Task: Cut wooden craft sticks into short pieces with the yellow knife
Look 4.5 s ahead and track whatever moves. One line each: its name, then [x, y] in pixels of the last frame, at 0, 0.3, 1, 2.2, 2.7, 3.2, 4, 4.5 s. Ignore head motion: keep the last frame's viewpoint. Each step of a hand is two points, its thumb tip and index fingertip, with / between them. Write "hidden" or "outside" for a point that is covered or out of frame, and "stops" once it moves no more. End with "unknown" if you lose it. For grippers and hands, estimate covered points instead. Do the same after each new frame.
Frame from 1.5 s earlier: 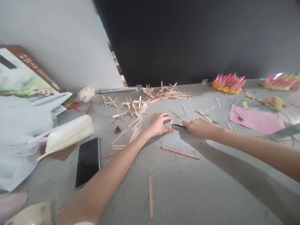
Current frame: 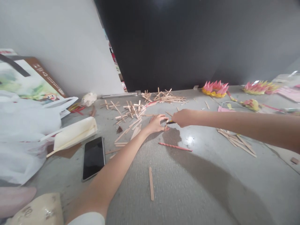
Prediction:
yellow utility knife: hidden [176, 122] [181, 126] hidden hidden [261, 158] [179, 136] [179, 136]
short wooden craft stick: [166, 124] [165, 124] [160, 123] [167, 132] [167, 131] [167, 137] stops
left hand: [169, 129]/[169, 119] [168, 129]/[168, 119] [166, 129]/[160, 118] [173, 139]/[167, 129] [173, 139]/[167, 130] [175, 140]/[170, 136] [172, 138]/[172, 141] [173, 137]/[172, 143]

